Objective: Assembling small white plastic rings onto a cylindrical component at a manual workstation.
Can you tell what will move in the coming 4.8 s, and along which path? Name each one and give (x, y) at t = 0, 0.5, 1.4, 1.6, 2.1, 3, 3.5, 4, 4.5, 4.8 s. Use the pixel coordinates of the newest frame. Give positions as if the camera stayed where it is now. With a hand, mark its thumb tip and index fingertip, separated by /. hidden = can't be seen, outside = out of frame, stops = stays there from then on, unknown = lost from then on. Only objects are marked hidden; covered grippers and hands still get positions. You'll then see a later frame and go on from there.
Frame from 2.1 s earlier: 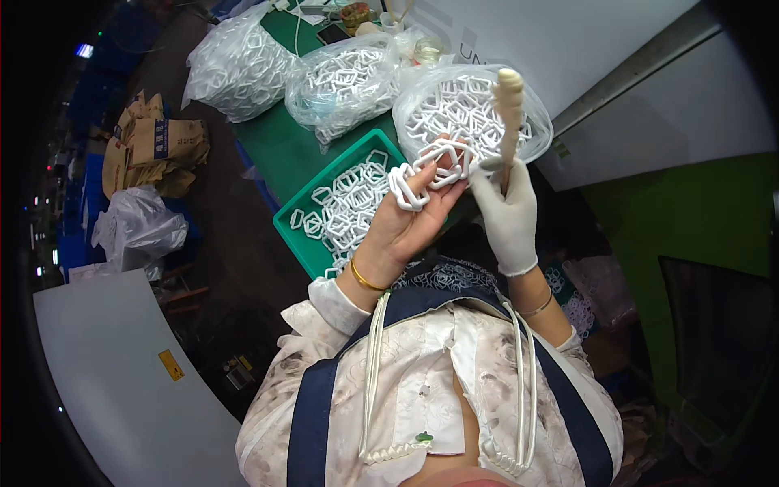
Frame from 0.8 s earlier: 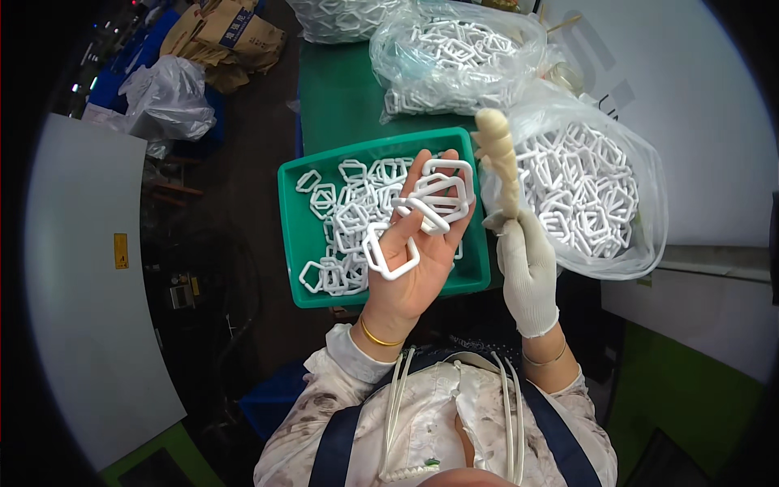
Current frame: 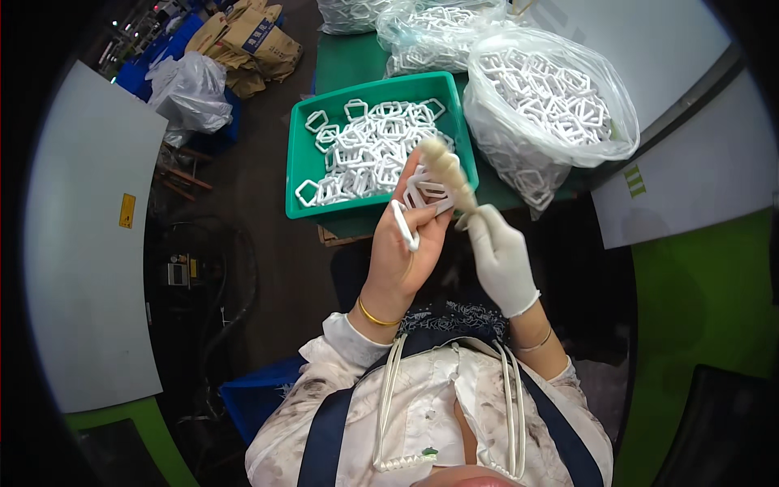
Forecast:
cream tape-wrapped trimming tool: (450, 178) (477, 183) (471, 174) (448, 180) (500, 171) (594, 223) (565, 208) (552, 205) (524, 176) (523, 160)
bunch of white plastic rings: (420, 205) (432, 207) (434, 206) (443, 204) (449, 196) hidden hidden hidden hidden hidden
bunch of white plastic rings: hidden hidden hidden hidden hidden hidden (414, 137) (381, 117) (448, 163) (481, 207)
left hand: (434, 210)/(421, 148) (433, 201)/(446, 155) (446, 196)/(455, 160) (454, 196)/(460, 159) (451, 191)/(452, 161) (428, 111)/(426, 95) (411, 149)/(409, 132) (382, 122)/(387, 116) (446, 156)/(454, 144) (485, 205)/(489, 184)
right hand: (478, 216)/(470, 222) (489, 227)/(474, 226) (460, 231)/(463, 213) (454, 225)/(462, 215) (509, 212)/(501, 218) (583, 252)/(569, 250) (559, 239)/(546, 239) (547, 238)/(534, 239) (493, 227)/(504, 204) (474, 216)/(490, 193)

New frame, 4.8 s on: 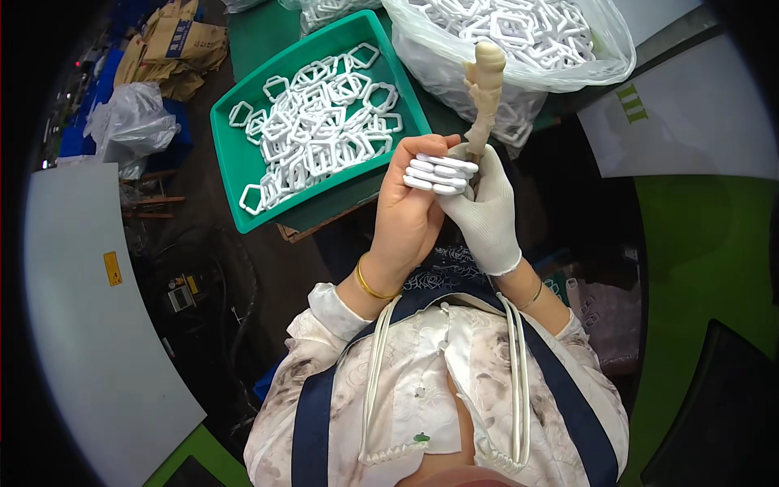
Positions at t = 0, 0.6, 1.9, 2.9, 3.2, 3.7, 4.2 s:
cream tape-wrapped trimming tool: (484, 100) (457, 104) (439, 119) (506, 100) (488, 103) (445, 130) (453, 129)
bunch of white plastic rings: (439, 174) (431, 160) (415, 172) (417, 164) (423, 164) (412, 169) (418, 168)
left hand: (444, 171)/(442, 145) (428, 157)/(427, 137) (427, 146)/(455, 117) (423, 148)/(442, 117) (429, 155)/(444, 119) (410, 153)/(424, 113) (421, 162)/(434, 118)
right hand: (435, 186)/(449, 151) (434, 175)/(451, 149) (442, 181)/(448, 166) (449, 171)/(466, 158) (452, 171)/(470, 160) (469, 182)/(466, 189) (460, 186)/(464, 177)

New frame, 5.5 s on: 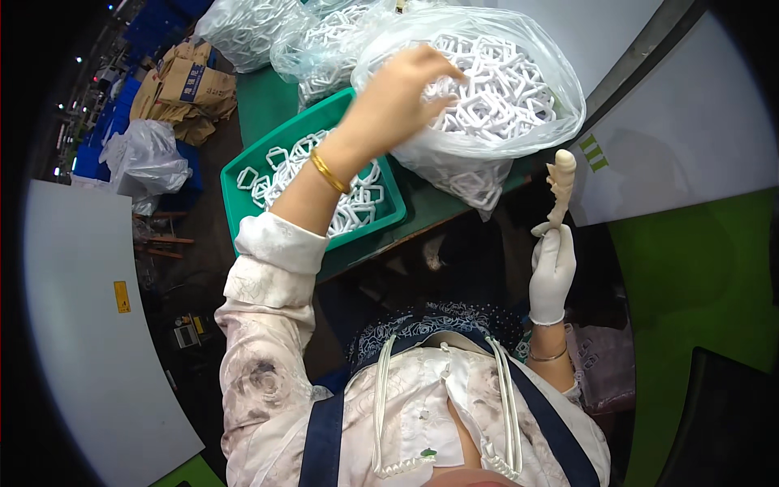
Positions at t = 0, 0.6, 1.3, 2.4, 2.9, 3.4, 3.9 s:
cream tape-wrapped trimming tool: (561, 190) (559, 195) (537, 194) (504, 197) (497, 199) (487, 203) (442, 180)
bunch of white plastic rings: hidden hidden hidden hidden (346, 143) (351, 148) (386, 198)
left hand: (450, 103)/(456, 80) (462, 98)/(470, 84) (345, 166)/(341, 144) (330, 135)/(332, 130) (336, 139)/(335, 131) (343, 149)/(351, 137) (389, 193)/(394, 178)
right hand: (552, 229)/(535, 233) (550, 236)/(534, 239) (531, 231)/(516, 236) (508, 236)/(495, 241) (502, 238)/(491, 241) (493, 241)/(483, 242) (445, 227)/(442, 222)

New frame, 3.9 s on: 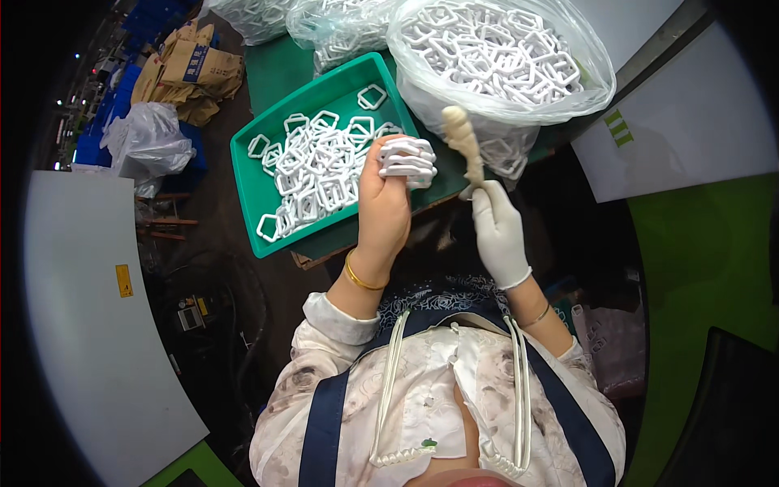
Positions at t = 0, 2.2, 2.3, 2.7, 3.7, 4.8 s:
cream tape-wrapped trimming tool: (466, 146) (526, 140) (524, 140) (492, 153) (573, 149) (554, 165)
bunch of white plastic rings: (408, 162) (451, 181) (449, 180) (435, 180) (307, 64) hidden
left hand: (411, 157)/(417, 141) (449, 178)/(467, 151) (446, 178)/(465, 151) (430, 182)/(449, 150) outside (363, 119)/(363, 108)
right hand: (469, 196)/(465, 191) (491, 190)/(501, 184) (494, 191)/(500, 188) (503, 200)/(494, 211) (560, 195)/(542, 200) (546, 206)/(532, 214)

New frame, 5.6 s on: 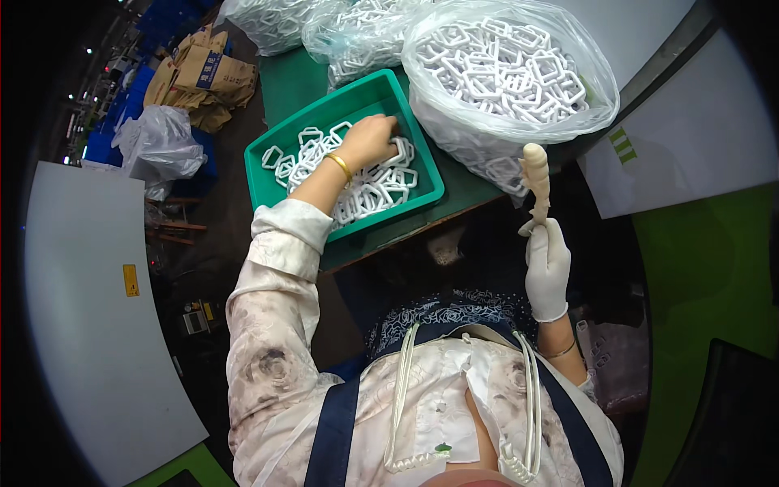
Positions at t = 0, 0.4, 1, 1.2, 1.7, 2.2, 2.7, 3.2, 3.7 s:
cream tape-wrapped trimming tool: (538, 184) (484, 175) (492, 154) (471, 158) (510, 185) (482, 164) (453, 194) (465, 172) (552, 144)
bunch of white plastic rings: (398, 149) (394, 143) (463, 199) (460, 209) (438, 201) (444, 212) (441, 213) (441, 207) (450, 203)
left hand: (388, 144)/(390, 132) (388, 150)/(395, 136) (462, 202)/(465, 181) (457, 207)/(462, 175) (445, 183)/(466, 173) (454, 188)/(476, 174) (450, 182)/(471, 175) (455, 185)/(477, 163) (458, 190)/(476, 166)
right hand: (538, 225)/(524, 232) (496, 219)/(486, 215) (462, 222)/(472, 205) (460, 229)/(468, 216) (489, 230)/(491, 218) (466, 229)/(468, 215) (484, 235)/(486, 241) (466, 226)/(474, 215) (492, 204)/(503, 193)

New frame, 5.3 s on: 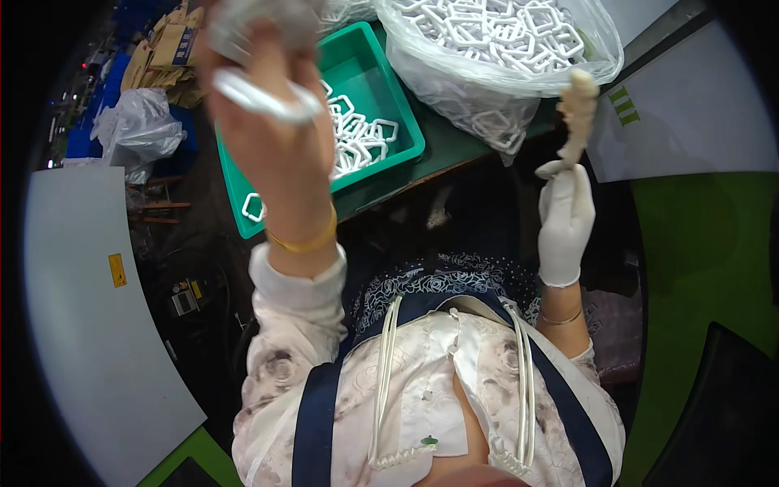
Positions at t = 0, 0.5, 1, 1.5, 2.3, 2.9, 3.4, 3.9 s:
cream tape-wrapped trimming tool: (576, 122) (603, 147) (554, 135) (535, 135) (530, 139) (527, 140) (513, 138) (489, 138)
bunch of white plastic rings: hidden hidden (344, 118) (345, 118) (350, 119) (378, 121) (380, 122) (360, 94)
left hand: (301, 37)/(269, 7) (349, 19)/outside (346, 141)/(342, 124) (350, 122)/(355, 105) (341, 125)/(355, 118) (375, 117)/(380, 109) (377, 116)/(379, 107) (351, 99)/(362, 82)
right hand: (562, 171)/(541, 170) (586, 190)/(567, 191) (548, 179)/(529, 185) (531, 180)/(515, 187) (530, 183)/(513, 188) (526, 185)/(511, 191) (516, 183)/(501, 189) (500, 184)/(490, 188)

